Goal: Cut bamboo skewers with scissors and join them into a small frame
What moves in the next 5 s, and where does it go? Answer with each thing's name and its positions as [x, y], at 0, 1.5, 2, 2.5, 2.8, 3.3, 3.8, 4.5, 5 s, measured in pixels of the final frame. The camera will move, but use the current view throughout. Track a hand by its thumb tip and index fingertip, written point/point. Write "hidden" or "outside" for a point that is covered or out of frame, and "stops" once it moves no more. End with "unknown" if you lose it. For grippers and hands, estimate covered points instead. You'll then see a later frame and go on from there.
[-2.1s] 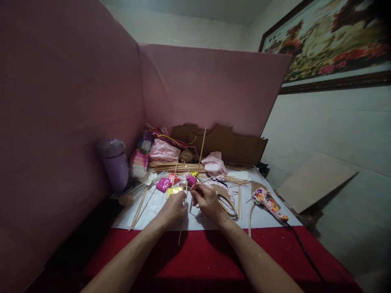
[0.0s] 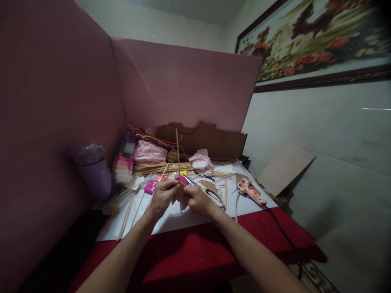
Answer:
gold-handled scissors: [208, 193] [225, 207] [214, 204] [209, 201] [209, 202] [209, 201] [207, 200] [205, 202] [205, 203]
long bamboo skewer: [179, 169] [181, 174] [186, 187] [185, 187] [185, 187] [185, 187] [184, 187] [184, 187] [185, 181]
right hand: [179, 199]/[175, 203] [219, 218]/[218, 202] [206, 212]/[209, 199] [203, 211]/[206, 199] [203, 210]/[206, 198] [203, 208]/[204, 196] [201, 206]/[202, 196] [197, 208]/[202, 198] [196, 208]/[202, 197]

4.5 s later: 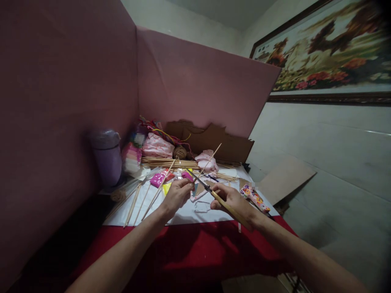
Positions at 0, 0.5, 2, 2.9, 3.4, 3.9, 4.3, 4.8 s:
gold-handled scissors: [219, 199] [218, 200] [217, 203] [208, 194] [213, 190] stops
long bamboo skewer: [195, 182] [196, 177] [199, 183] [191, 173] [199, 180] [199, 181] [214, 173] [224, 175]
left hand: [196, 183]/[194, 189] [195, 181]/[193, 188] [195, 194]/[188, 198] [190, 176]/[186, 186] [193, 184]/[190, 189] [193, 182]/[187, 193] [159, 173]/[157, 178] [152, 169]/[148, 173]
right hand: [208, 204]/[210, 196] [205, 205]/[210, 195] [208, 221]/[212, 197] [206, 184]/[207, 185] [198, 182]/[195, 178] [197, 180]/[198, 185] [214, 173]/[211, 176] [229, 174]/[223, 173]

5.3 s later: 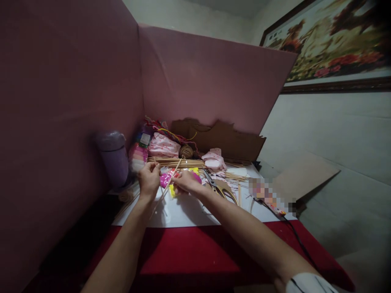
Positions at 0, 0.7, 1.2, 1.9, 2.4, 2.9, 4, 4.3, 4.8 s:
gold-handled scissors: [219, 189] [219, 189] [219, 189] [219, 189] [219, 189] [219, 189] [217, 193] [223, 187] [235, 210]
long bamboo skewer: [169, 184] [180, 166] [199, 166] [202, 167] [195, 167] [195, 168] [198, 174] [199, 171] [206, 174]
short bamboo stick: hidden [168, 182] [188, 191] [190, 190] [187, 190] [188, 191] hidden hidden hidden
right hand: [173, 178]/[175, 187] [182, 169]/[182, 172] [190, 190]/[190, 190] [193, 191]/[190, 190] [189, 195]/[187, 197] [188, 196]/[189, 197] [222, 200]/[219, 189] [220, 192]/[223, 181] [223, 218]/[223, 201]

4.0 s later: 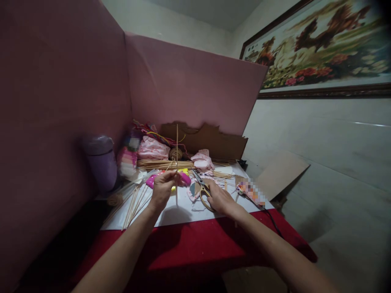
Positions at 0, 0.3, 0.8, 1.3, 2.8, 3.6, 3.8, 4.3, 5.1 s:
gold-handled scissors: [205, 190] [210, 185] [218, 202] [209, 197] [205, 194] [208, 196] [209, 197] [208, 197] [209, 200]
long bamboo skewer: [177, 166] [178, 164] [183, 172] [184, 177] [186, 179] [191, 179] [190, 179] [190, 178] [191, 183]
left hand: [182, 175]/[181, 178] [181, 173]/[180, 179] [183, 174]/[185, 182] [187, 181]/[187, 186] [186, 183]/[186, 186] [188, 185]/[190, 186] [187, 182]/[190, 189] [189, 181]/[186, 186] [187, 195]/[186, 196]
right hand: [210, 197]/[207, 188] [208, 190]/[210, 180] [209, 211]/[209, 197] [201, 205]/[202, 194] [199, 209]/[200, 190] [201, 214]/[202, 191] [201, 215]/[204, 195] [200, 214]/[204, 192] [207, 223]/[206, 196]

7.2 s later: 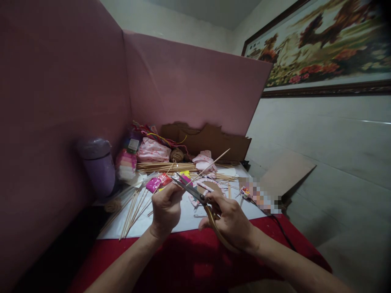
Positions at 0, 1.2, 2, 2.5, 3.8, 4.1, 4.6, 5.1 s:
gold-handled scissors: [206, 208] [203, 192] [202, 193] [213, 197] stops
long bamboo skewer: [189, 183] [188, 177] [201, 174] hidden hidden hidden hidden hidden
long bamboo skewer: [150, 199] [150, 199] [150, 199] [150, 199] [170, 163] [172, 170] [184, 176] [185, 178]
short cut bamboo piece: hidden hidden [167, 190] [132, 200] hidden hidden hidden hidden
left hand: [184, 192]/[184, 194] [185, 183]/[184, 190] [173, 180]/[175, 182] [143, 186]/[145, 186] [165, 177]/[165, 180] [181, 178]/[176, 181] [183, 178]/[186, 180] [191, 185]/[195, 187]
right hand: [198, 223]/[204, 203] [201, 185]/[199, 181] [196, 181]/[194, 181] [198, 185]/[195, 186] [200, 177]/[196, 177] [178, 196]/[176, 198] [180, 196]/[181, 202] [181, 196]/[181, 202]

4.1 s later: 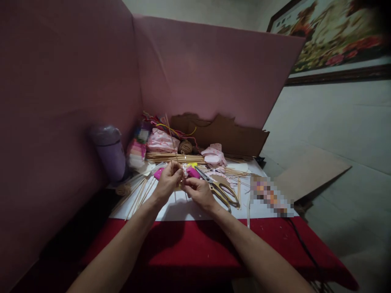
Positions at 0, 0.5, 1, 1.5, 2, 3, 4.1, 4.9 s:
gold-handled scissors: [219, 188] [219, 188] [219, 188] [219, 188] [219, 188] [219, 188] [212, 189] [223, 200]
long bamboo skewer: [172, 158] [187, 163] [188, 165] [189, 167] [184, 166] [184, 166] [182, 163] [189, 177]
left hand: [186, 168]/[181, 171] [188, 168]/[191, 171] [196, 176]/[201, 179] [194, 174]/[199, 177] [192, 173]/[191, 175] [191, 170]/[191, 168] [187, 169]/[186, 175] [192, 178]/[193, 184]
right hand: [182, 186]/[181, 188] [184, 186]/[185, 192] [186, 186]/[186, 192] [184, 189]/[185, 191] [182, 189]/[184, 191] [181, 189]/[184, 193] [218, 195]/[211, 182] [211, 204]/[212, 198]

